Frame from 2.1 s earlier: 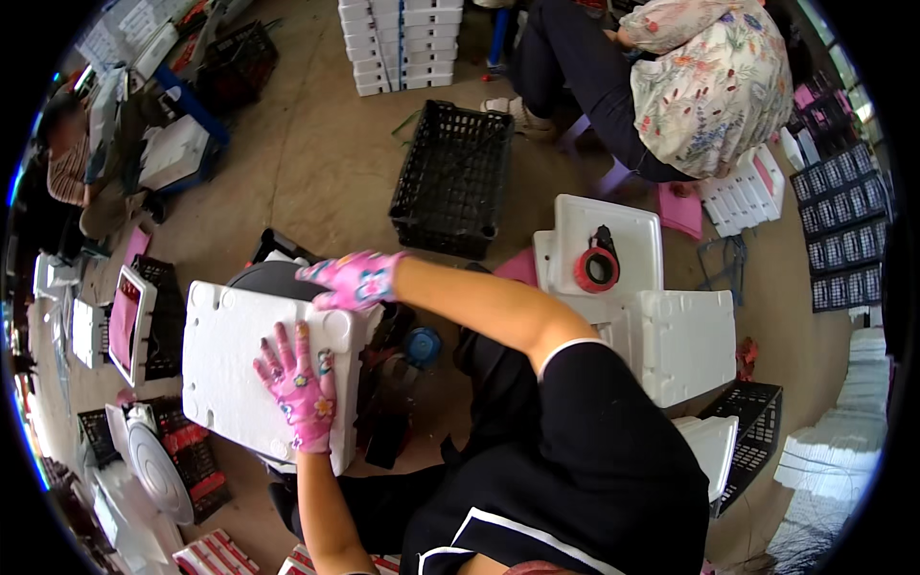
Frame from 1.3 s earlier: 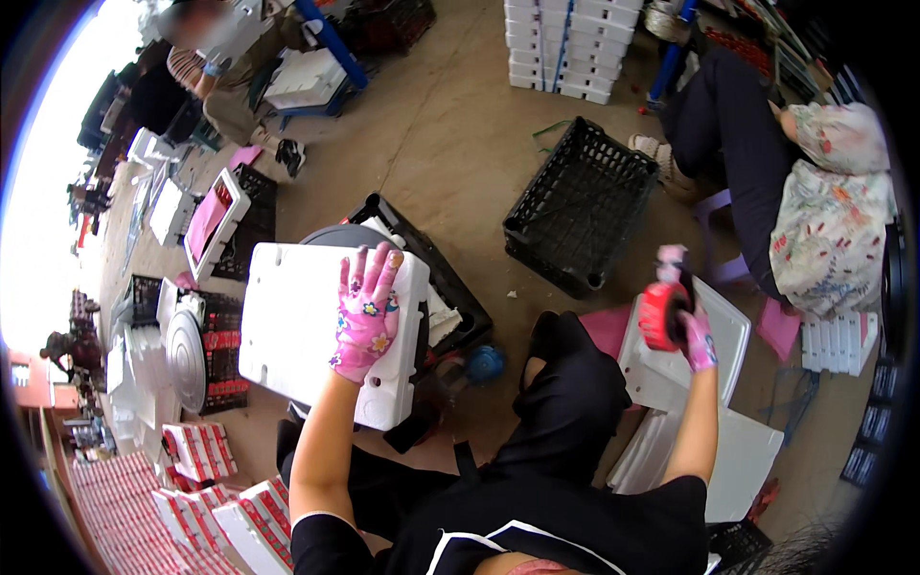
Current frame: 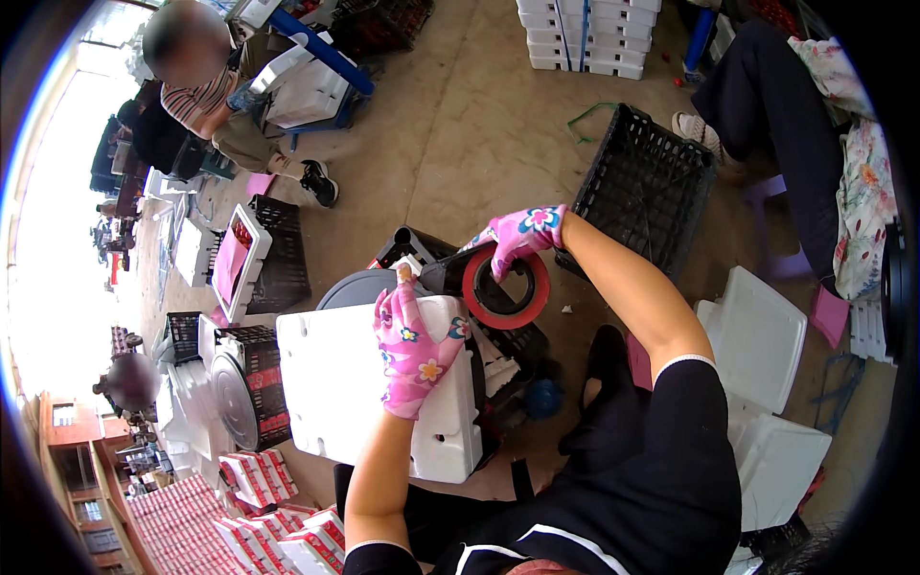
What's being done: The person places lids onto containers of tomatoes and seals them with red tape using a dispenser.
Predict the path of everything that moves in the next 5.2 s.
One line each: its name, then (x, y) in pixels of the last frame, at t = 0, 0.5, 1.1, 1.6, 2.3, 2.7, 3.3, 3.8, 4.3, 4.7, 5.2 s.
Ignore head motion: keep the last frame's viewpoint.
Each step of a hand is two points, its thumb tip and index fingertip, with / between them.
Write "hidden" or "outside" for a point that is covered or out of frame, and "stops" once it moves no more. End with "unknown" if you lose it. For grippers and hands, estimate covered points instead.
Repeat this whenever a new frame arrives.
red tape dispenser: (500, 283) (499, 291) (491, 269) (515, 314) (489, 320) (516, 427) (485, 488) (464, 317) (468, 466) (454, 466) (476, 412)
closed white foam box: (377, 385) (373, 389) (372, 389) (375, 388) (376, 387) (372, 384) (375, 373) (355, 378) (362, 372) (348, 384) (348, 381)
dark grey round turntable: (368, 295) (368, 295) (368, 295) (368, 295) (370, 364) (382, 371) (399, 380) (412, 387) (418, 371) (402, 382) (394, 374)
left hand: (458, 326)/(401, 267) (458, 323)/(405, 265) (462, 323)/(405, 265) (452, 316)/(408, 259) (429, 297)/(424, 271) (421, 282)/(419, 273) (413, 270)/(403, 259) (440, 350)/(417, 308) (419, 319)/(399, 280) (414, 362)/(389, 318) (435, 445)/(416, 394)
right hand: (498, 280)/(465, 266) (501, 289)/(462, 261) (485, 270)/(450, 257) (526, 311)/(490, 271) (497, 317)/(480, 262) (532, 435)/(535, 364) (487, 507)/(521, 447) (486, 307)/(488, 271) (477, 477)/(493, 415) (469, 467)/(461, 402) (490, 401)/(466, 345)

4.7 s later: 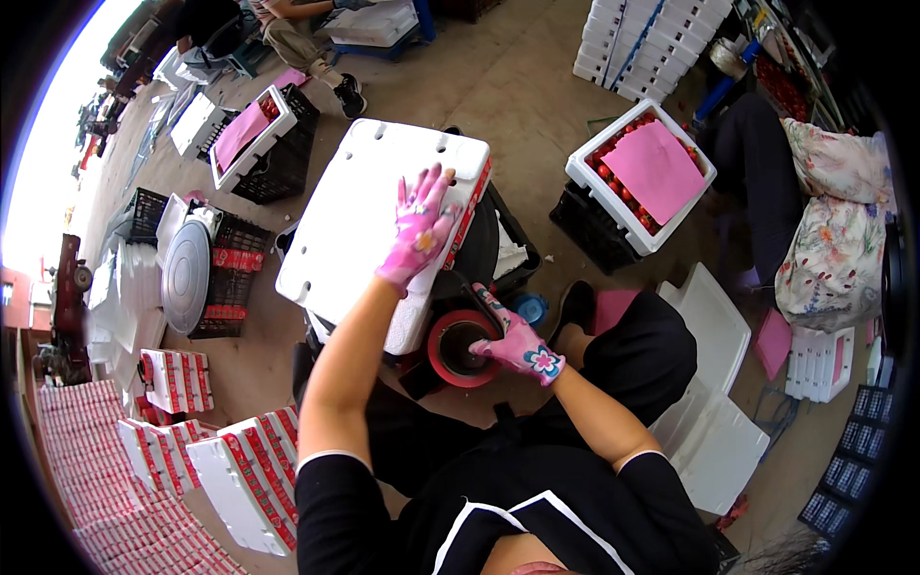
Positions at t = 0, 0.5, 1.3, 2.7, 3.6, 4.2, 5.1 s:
red tape dispenser: (463, 341) (510, 276) (486, 354) (570, 221) (567, 224) (500, 232) (501, 364)
dark grey round turntable: (438, 244) (435, 232) (432, 234) (427, 227) (425, 224) (431, 226) (439, 228)
left hand: (461, 224)/(453, 182) (442, 323)/(455, 251) (465, 291)/(462, 215) (423, 354)/(450, 305) (430, 350)/(450, 302) (463, 323)/(461, 257) (461, 282)/(467, 209)
right hand: (474, 349)/(481, 284) (515, 281)/(502, 233) (498, 365)/(513, 302) (581, 217)/(551, 182) (578, 215)/(553, 191) (512, 238)/(503, 210) (512, 374)/(516, 315)

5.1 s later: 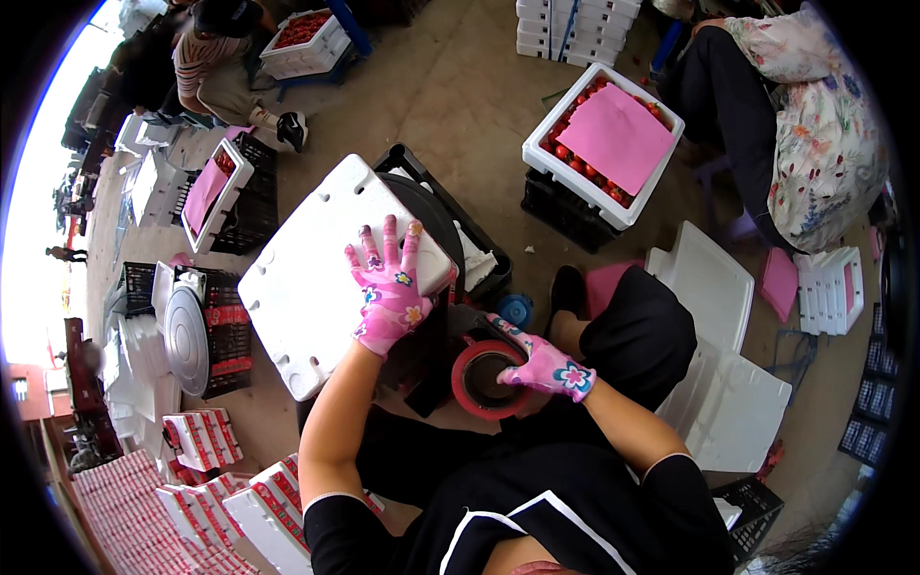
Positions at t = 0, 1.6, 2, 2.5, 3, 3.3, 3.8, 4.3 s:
red tape dispenser: (487, 371) (524, 380) (512, 359) (503, 377) (517, 417) (597, 378) (744, 406) (742, 424)
closed white foam box: (345, 276) (368, 290) (368, 290) (368, 298) (360, 301) (354, 308) (368, 301) (365, 303)
left hand: (431, 298)/(417, 227) (444, 350)/(413, 291) (443, 353)/(416, 288) (447, 334)/(418, 278) (442, 335)/(431, 289) (477, 309)/(438, 265) (471, 298)/(479, 263) (470, 288)/(469, 254)
right hand: (500, 379)/(493, 318) (539, 388)/(524, 329) (522, 363)/(512, 309) (509, 390)/(521, 328) (536, 408)/(494, 381) (630, 372)/(594, 304) (753, 413)/(752, 408) (737, 349)/(764, 328)

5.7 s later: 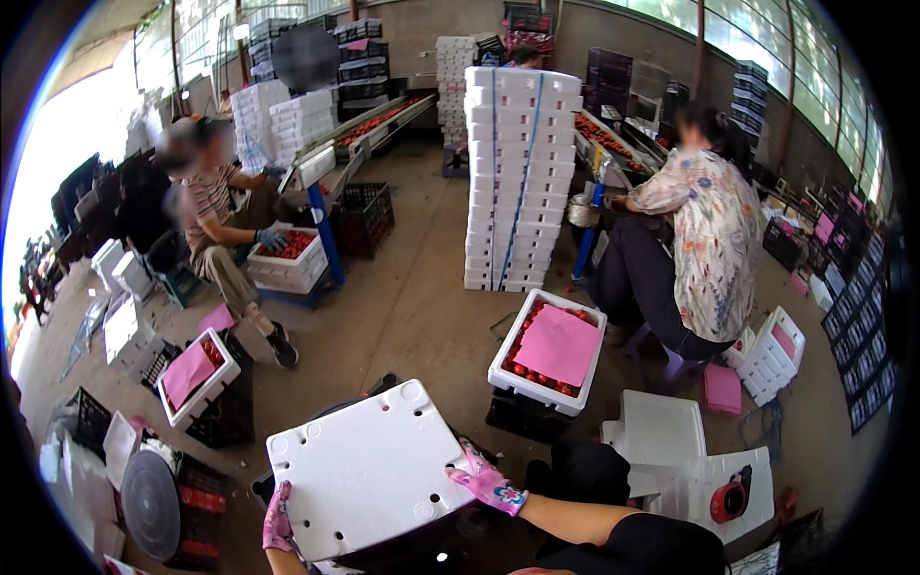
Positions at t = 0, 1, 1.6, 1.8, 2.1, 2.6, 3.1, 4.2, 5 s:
closed white foam box: (371, 471) outside hidden hidden hidden hidden hidden hidden hidden
foam box of tomatoes with pink sheet: (549, 349) (549, 349) (549, 349) (549, 349) (549, 349) (544, 351) (553, 355) (380, 469) (364, 469)
white foam lid: (661, 428) (661, 428) (661, 428) (661, 428) (661, 428) (661, 428) (661, 428) (644, 414) (630, 388)
left hand: (280, 486)/(291, 481) outside unknown
right hand: (447, 467)/(461, 437) (351, 506)/(339, 500) outside (336, 573)/(320, 552) (573, 394)/(571, 385) (572, 367)/(575, 373) (597, 365)/(596, 369) (600, 431)/(613, 418) (623, 432)/(633, 409)

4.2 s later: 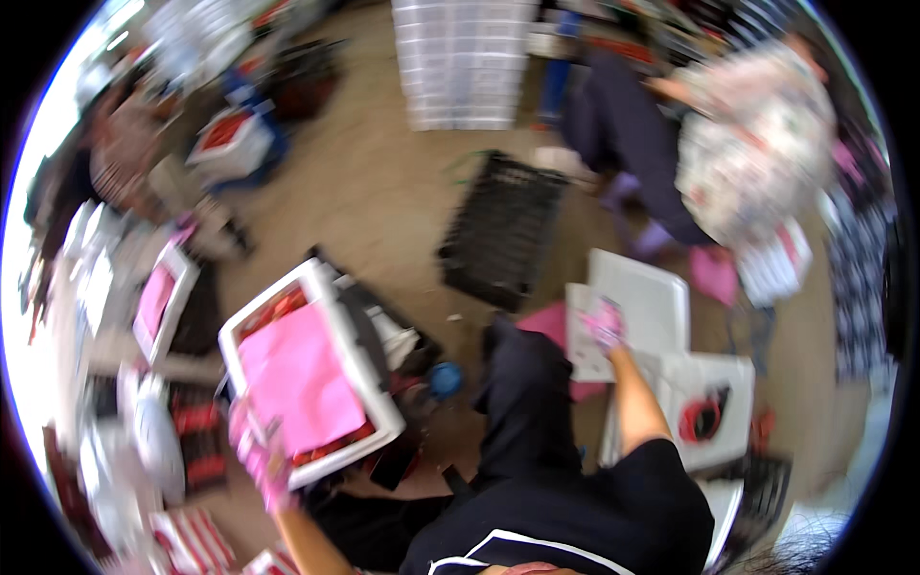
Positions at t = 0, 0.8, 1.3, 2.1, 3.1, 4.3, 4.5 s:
foam box of tomatoes with pink sheet: (308, 377) (292, 378) (242, 464) (299, 386) (310, 372) (296, 350) (299, 344)
white foam lid: (638, 303) (624, 271) (229, 262) (280, 378) (296, 363) (287, 342) (289, 332)
dark grey round turntable: (310, 373) (310, 373) (310, 373) hidden (293, 390) (309, 396) (309, 387)
left hand: (281, 412)/(256, 387) (333, 355)/(294, 325) (180, 439)/(147, 349) (265, 440)/(251, 421) (298, 431)/(257, 418) (314, 349)/(287, 322) (298, 345)/(273, 319)
right hand: (583, 316)/(601, 301) (607, 329)/(623, 301) (530, 96)/(498, 85) (330, 337)/(333, 298) (337, 313)/(346, 293) (339, 301)/(358, 271) (335, 285)/(349, 258)

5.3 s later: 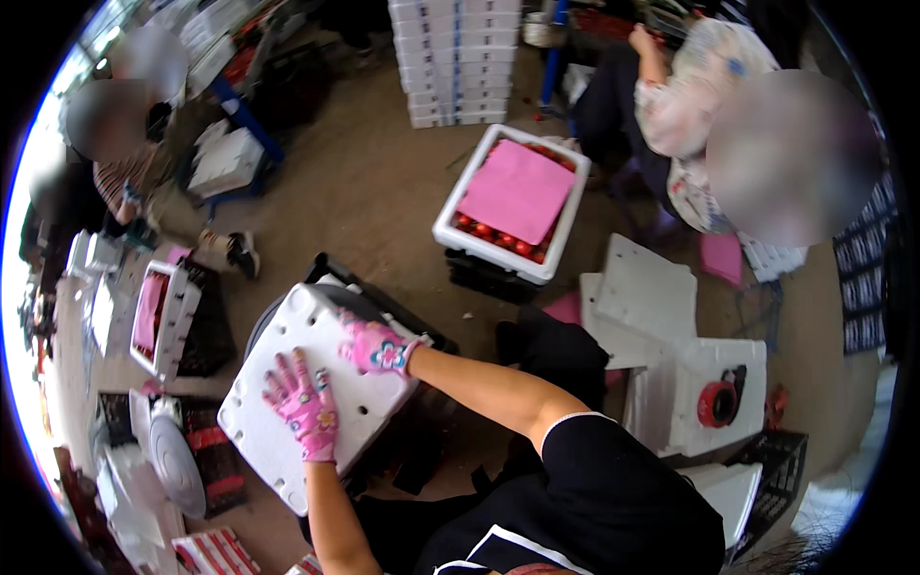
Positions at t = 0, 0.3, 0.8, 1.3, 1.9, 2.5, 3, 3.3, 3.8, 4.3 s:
red tape dispenser: (720, 401) (720, 401) (706, 378) (601, 311) (433, 346) (431, 360) (463, 391) (427, 405) (368, 289) (381, 278)
foam box of tomatoes with pink sheet: (322, 402) (318, 400) (305, 409) (310, 405) (311, 401) (308, 401) (309, 404) (309, 406) (311, 394) (320, 384)
white foam lid: (318, 394) (313, 394) (299, 404) (303, 403) (305, 393) (303, 391) (303, 397) (303, 402) (304, 393) (313, 383)
dark grey round turntable: (328, 359) (317, 357) (317, 357) (317, 357) (317, 357) (317, 357) (316, 356) (314, 356) (315, 389) (320, 385)
left hand: (310, 388)/(282, 365) (324, 376)/(297, 352) (324, 376)/(295, 355) (390, 395)/(349, 349) (387, 410)/(348, 364) (385, 410)/(345, 363) (386, 404)/(345, 357) (384, 391)/(340, 346) (399, 473)/(370, 419) (409, 456)/(382, 404)
right hand: (328, 355)/(332, 322) (715, 327)/(734, 305) (721, 387)/(735, 380) (624, 308)/(598, 261) (431, 334)/(389, 319) (432, 345)/(389, 329) (467, 381)/(430, 347) (432, 406)/(428, 351) (368, 283)/(361, 270) (380, 277)/(366, 257)

